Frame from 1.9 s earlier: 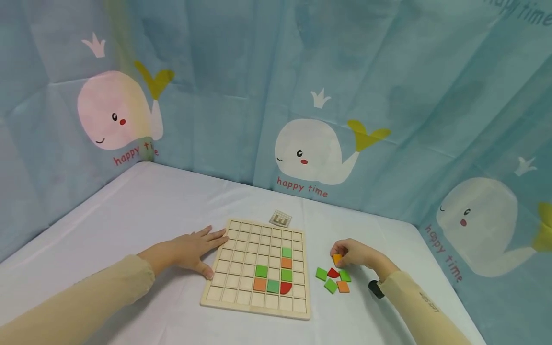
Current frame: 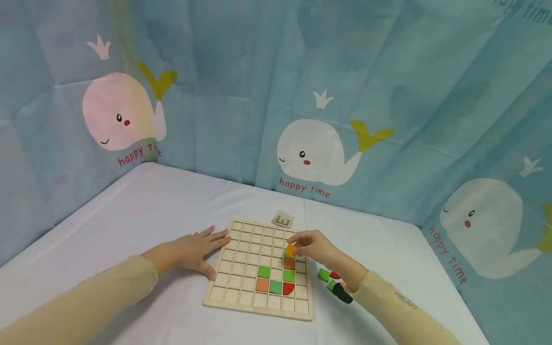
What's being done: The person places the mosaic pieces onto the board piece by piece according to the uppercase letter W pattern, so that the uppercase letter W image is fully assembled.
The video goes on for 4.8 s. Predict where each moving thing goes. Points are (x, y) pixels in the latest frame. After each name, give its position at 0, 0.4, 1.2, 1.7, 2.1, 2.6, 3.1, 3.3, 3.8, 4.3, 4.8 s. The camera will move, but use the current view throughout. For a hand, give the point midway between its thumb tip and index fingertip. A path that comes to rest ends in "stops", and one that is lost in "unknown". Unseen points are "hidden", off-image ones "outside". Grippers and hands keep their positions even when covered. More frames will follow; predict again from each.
yellow-orange square tile: (291, 250) (281, 251) (268, 257) stops
right hand: (286, 248) (275, 250) (261, 257) (258, 259) (258, 260) (277, 246) (304, 243) (310, 244) (320, 255) (321, 268) (317, 273)

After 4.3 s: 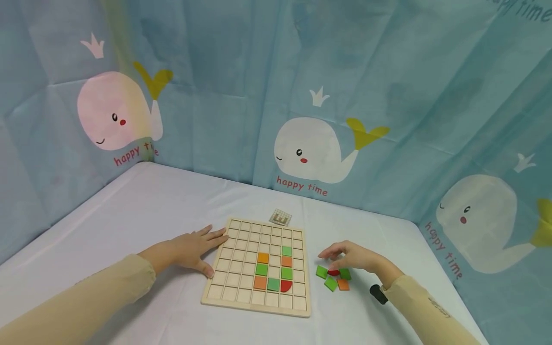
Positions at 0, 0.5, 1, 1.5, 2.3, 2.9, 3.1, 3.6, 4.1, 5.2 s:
green square tile: (322, 272) (322, 272) (322, 272) (322, 272) (323, 272) (321, 264) (321, 256) (317, 250) (314, 251) (288, 266)
right hand: (319, 265) (315, 270) (314, 272) (314, 273) (319, 273) (321, 265) (319, 258) (308, 249) (307, 252) (281, 268)

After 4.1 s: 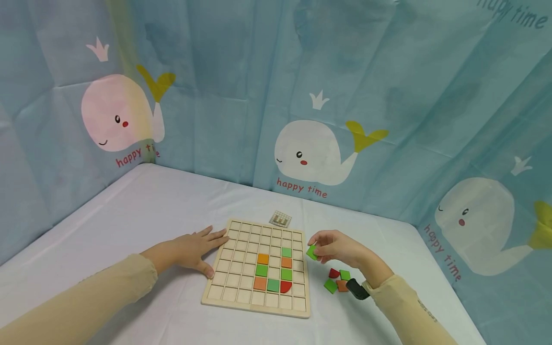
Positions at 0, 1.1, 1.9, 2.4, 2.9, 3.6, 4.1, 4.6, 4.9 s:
green square tile: (313, 252) (287, 267) (269, 273) (258, 275) (250, 277) (247, 282) stops
right hand: (306, 253) (281, 268) (262, 274) (250, 274) (242, 276) (238, 281) (237, 280) (257, 265) (280, 254)

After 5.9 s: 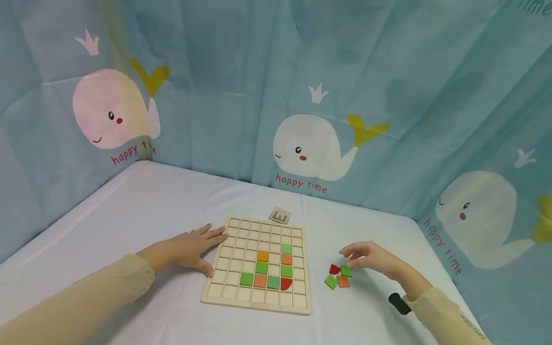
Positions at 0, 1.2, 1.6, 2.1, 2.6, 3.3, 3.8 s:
right hand: (339, 262) (340, 277) (344, 276) (345, 275) (342, 272) stops

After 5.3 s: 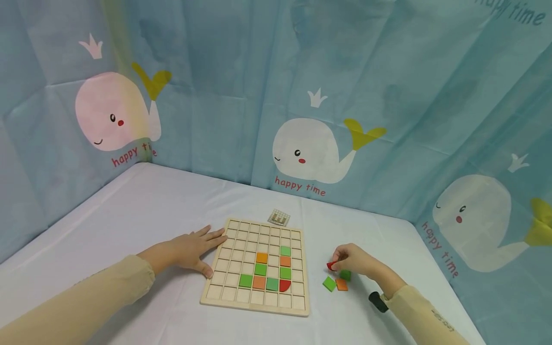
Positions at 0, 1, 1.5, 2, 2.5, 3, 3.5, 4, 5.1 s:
red quarter-circle tile: (331, 265) (314, 251) (298, 259) (284, 262) (268, 264) (254, 269) (244, 272) (234, 277) (233, 279)
right hand: (328, 270) (306, 250) (290, 257) (276, 262) (260, 264) (245, 268) (235, 272) (225, 277) (234, 271)

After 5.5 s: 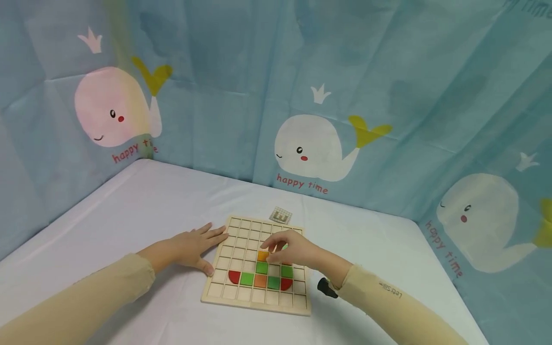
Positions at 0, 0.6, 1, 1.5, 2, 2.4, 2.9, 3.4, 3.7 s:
green square tile: (331, 283) (331, 283) (331, 283) (331, 283) (331, 283) (331, 283) (331, 281) (331, 276) (327, 268)
right hand: (259, 256) (302, 253) (317, 263) (326, 280) (326, 284) (326, 285) (327, 281) (328, 276) (324, 270)

